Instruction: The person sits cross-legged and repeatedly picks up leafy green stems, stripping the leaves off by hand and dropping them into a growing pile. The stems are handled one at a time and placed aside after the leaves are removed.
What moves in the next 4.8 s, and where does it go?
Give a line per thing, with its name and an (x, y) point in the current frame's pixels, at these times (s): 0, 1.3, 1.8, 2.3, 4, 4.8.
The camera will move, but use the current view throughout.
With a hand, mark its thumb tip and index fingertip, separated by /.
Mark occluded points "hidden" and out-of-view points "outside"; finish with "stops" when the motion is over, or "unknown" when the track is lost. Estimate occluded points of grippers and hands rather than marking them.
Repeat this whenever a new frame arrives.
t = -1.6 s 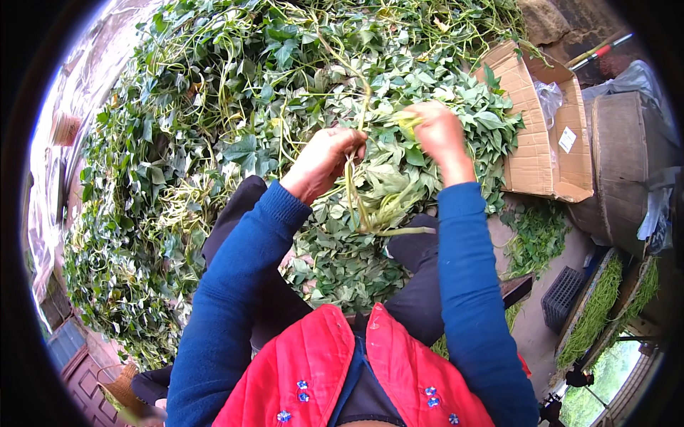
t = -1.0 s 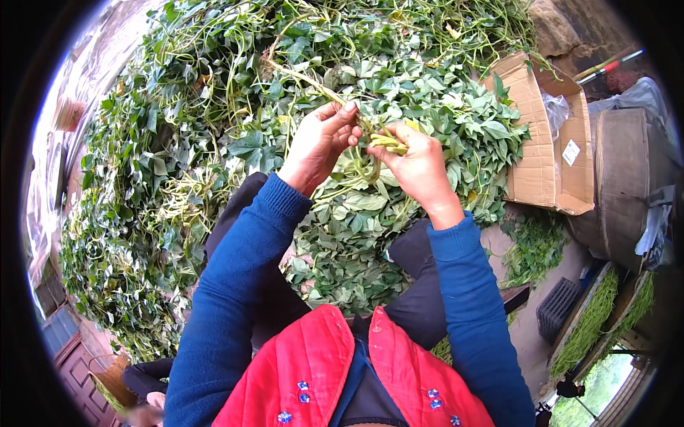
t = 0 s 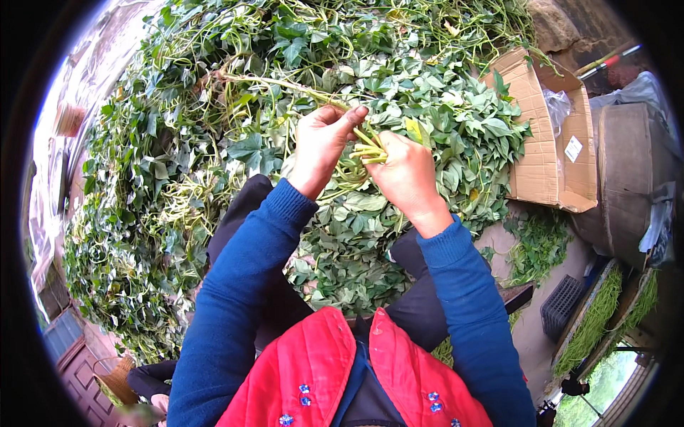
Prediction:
pale sweet potato vine stem: (326, 99) (329, 96) (349, 118) (365, 121) (324, 147) (348, 154)
bunch of green leaf stalks: (374, 153) (381, 143) (386, 144) (418, 143) (415, 132) (388, 145)
left hand: (364, 109)/(361, 119) (333, 93)/(339, 98) (370, 124)/(369, 132) (381, 144)/(376, 148) (340, 108)/(325, 133) (355, 125)/(353, 141)
right hand: (367, 153)/(380, 151) (365, 139)/(370, 131) (377, 155)/(376, 152) (400, 156)/(401, 161) (423, 134)/(415, 119) (389, 145)/(382, 137)

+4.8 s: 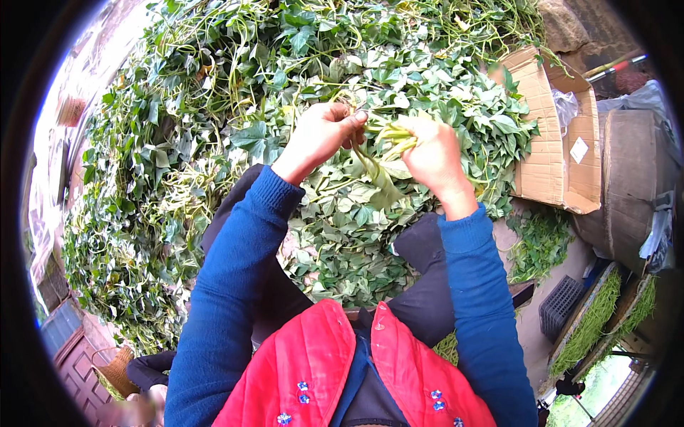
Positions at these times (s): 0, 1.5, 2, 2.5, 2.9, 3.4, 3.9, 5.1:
pale sweet potato vine stem: (358, 144) (357, 157) (372, 164) (403, 238) (435, 205) hidden hidden hidden
bunch of green leaf stalks: (400, 137) (531, 146) hidden hidden hidden hidden hidden hidden
long green leafy vine: hidden hidden hidden hidden hidden (356, 165) (356, 165) (612, 135)
left hand: (367, 115)/(364, 131) (362, 124)/(360, 129) (372, 118)/(370, 122) (389, 282)/(395, 277) (389, 239)/(405, 220) (343, 122)/(327, 126) (327, 118)/(320, 103) (408, 134)/(398, 76)
right hand: (401, 137)/(394, 129) (524, 146)/(528, 136) (487, 369)/(493, 372) (390, 213)/(395, 214) (422, 164)/(425, 163) (493, 77)/(503, 89) (353, 184)/(339, 171) unknown

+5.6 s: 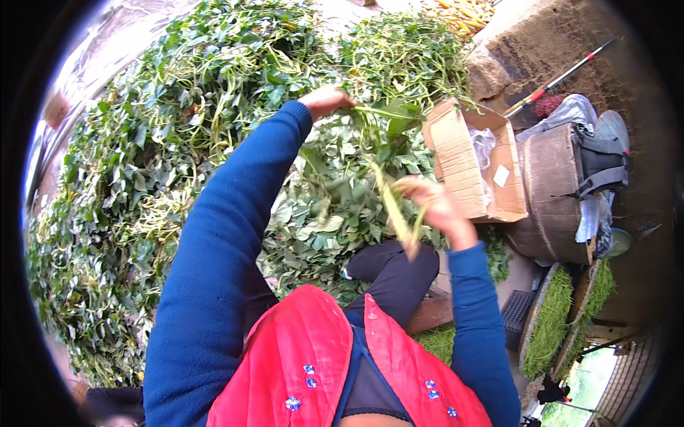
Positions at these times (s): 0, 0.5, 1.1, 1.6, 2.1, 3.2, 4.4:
long green leafy vine: (383, 192) (333, 192) (333, 235) stops
leafy vine with brown woody end: (369, 112) (409, 26) outside (312, 200) (324, 192) (322, 124) (305, 140)
left hand: (354, 102)/(354, 105) outside unknown
right hand: (411, 191)/(398, 187) (333, 250)/(330, 245) (332, 198)/(342, 200) (384, 185)/(382, 170) (334, 215)/(334, 210) (366, 171)/(357, 170) (378, 165)/(377, 167)

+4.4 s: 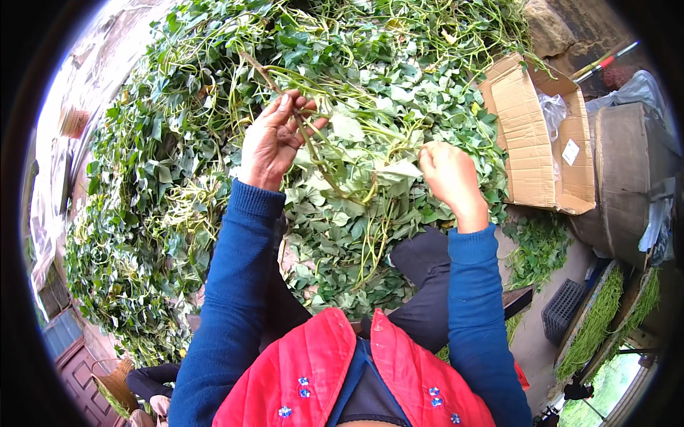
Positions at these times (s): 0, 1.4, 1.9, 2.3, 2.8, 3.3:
leafy vine with brown woody end: (321, 123) (287, 94) (288, 103) (279, 90) (303, 90) (300, 85)
left hand: (284, 98)/(295, 94) (241, 87)/(251, 83) (308, 98)/(316, 98) (255, 84)/(268, 82) (245, 82)/(260, 80) (240, 86)/(256, 84)
right hand: (426, 150)/(426, 150) (343, 158)/(354, 137) (330, 142)/(339, 139) (378, 142)/(378, 138) (380, 142)/(376, 147) (407, 120)/(397, 118)

